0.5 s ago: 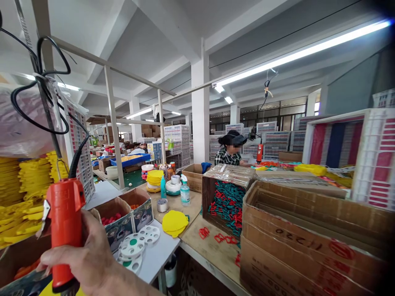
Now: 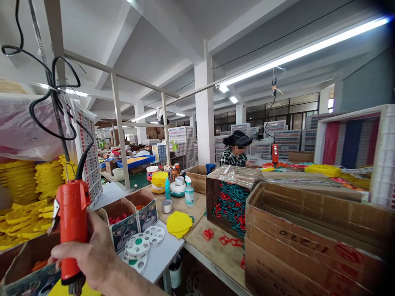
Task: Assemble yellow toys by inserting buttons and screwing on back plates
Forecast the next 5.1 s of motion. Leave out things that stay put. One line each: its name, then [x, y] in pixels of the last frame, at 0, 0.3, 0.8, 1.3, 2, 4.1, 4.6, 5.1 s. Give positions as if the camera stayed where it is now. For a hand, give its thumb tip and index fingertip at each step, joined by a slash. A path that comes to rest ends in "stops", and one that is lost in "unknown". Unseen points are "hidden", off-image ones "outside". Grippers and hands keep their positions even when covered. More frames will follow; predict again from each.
orange electric screwdriver: [73, 228] [74, 227] [59, 227] [43, 242] [46, 244] hidden hidden [70, 218]
yellow toy with buttons and back plate: [71, 289] [71, 289] [71, 289] outside outside outside stops
right hand: [30, 268]/[61, 222] [38, 259]/[67, 223] [39, 252]/[54, 226] [17, 278]/[34, 246] [19, 283]/[33, 257] unknown

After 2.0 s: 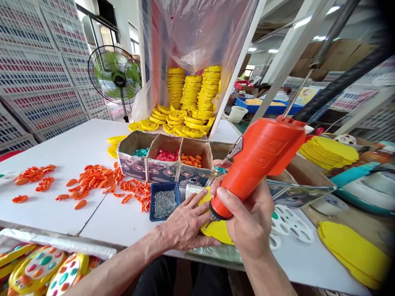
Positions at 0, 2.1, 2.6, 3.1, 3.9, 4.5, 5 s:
yellow toy with buttons and back plate: [217, 220] [223, 215] stops

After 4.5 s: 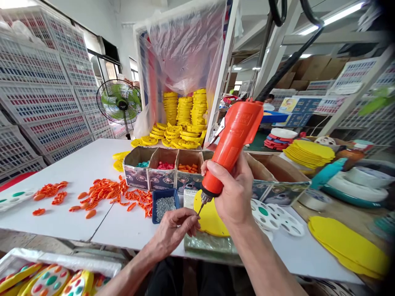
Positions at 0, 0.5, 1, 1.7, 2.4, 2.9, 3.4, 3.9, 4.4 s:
orange electric screwdriver: [231, 146] [234, 148] [212, 141] [200, 146] hidden hidden [219, 109] stops
yellow toy with buttons and back plate: [213, 214] [213, 214] [213, 212] [213, 214] [217, 211] [217, 211] [218, 210] [207, 200] [189, 198]
left hand: [197, 216]/[200, 225] [198, 214]/[203, 219] [201, 210]/[205, 213] [201, 211]/[204, 213] [172, 204]/[173, 207] [174, 208]/[177, 198] [213, 240]/[212, 204] [201, 212]/[199, 197] [172, 194]/[175, 195]
right hand: [209, 163]/[217, 144] [212, 164]/[219, 150] [203, 157]/[212, 145] [196, 165]/[203, 157] unknown

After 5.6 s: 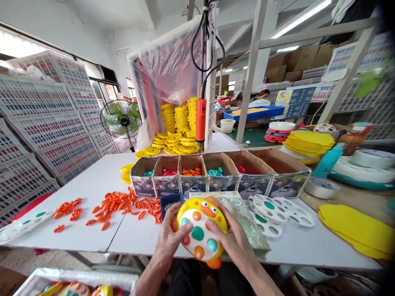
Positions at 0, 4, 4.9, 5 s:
yellow toy front shell with holes: hidden [139, 210] [204, 262] [213, 268]
left hand: [192, 223]/[184, 207] [126, 186]/[129, 188] [198, 265]/[191, 238] [204, 274]/[198, 245]

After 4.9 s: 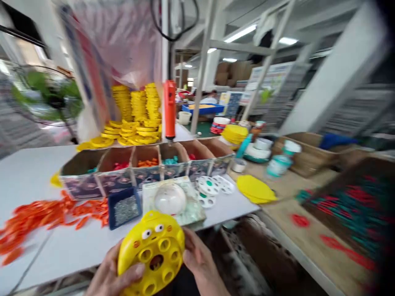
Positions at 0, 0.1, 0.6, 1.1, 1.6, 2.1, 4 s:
yellow toy front shell with holes: [152, 253] [161, 256] [200, 275] [212, 270] [204, 267] [201, 275] [226, 262]
white wiping cloth: hidden hidden [246, 266] [259, 264] [211, 244] [206, 241] [253, 257]
left hand: [144, 260]/[142, 233] [151, 266]/[150, 237] [203, 274]/[200, 257] [222, 281]/[217, 259] [216, 283]/[218, 268] [216, 281]/[214, 269] [213, 255]/[223, 252]
right hand: [191, 252]/[179, 229] [201, 250]/[191, 238] [251, 277]/[254, 263] [269, 262]/[264, 254] [216, 253]/[207, 247] [208, 256]/[197, 249] [252, 244]/[242, 229]

